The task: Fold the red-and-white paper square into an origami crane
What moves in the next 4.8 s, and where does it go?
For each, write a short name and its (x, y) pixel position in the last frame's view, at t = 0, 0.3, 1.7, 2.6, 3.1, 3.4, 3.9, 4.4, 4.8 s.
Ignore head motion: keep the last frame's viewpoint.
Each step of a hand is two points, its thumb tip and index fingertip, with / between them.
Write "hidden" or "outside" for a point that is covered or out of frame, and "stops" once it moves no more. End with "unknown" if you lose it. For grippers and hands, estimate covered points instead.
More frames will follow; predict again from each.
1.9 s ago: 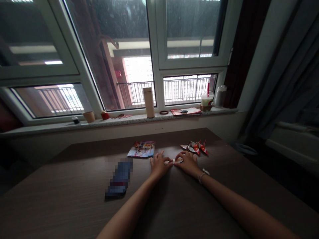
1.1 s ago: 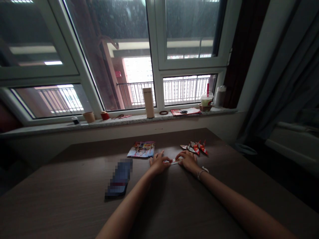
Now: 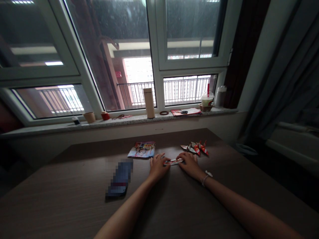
right hand: (180, 162)/(176, 160) (178, 164)/(175, 162) (178, 161)/(177, 163) (176, 160)/(175, 159) (176, 158)/(175, 159) (176, 157)/(175, 158) (175, 157)/(175, 157) (175, 158)/(175, 159) (175, 159)/(175, 159)

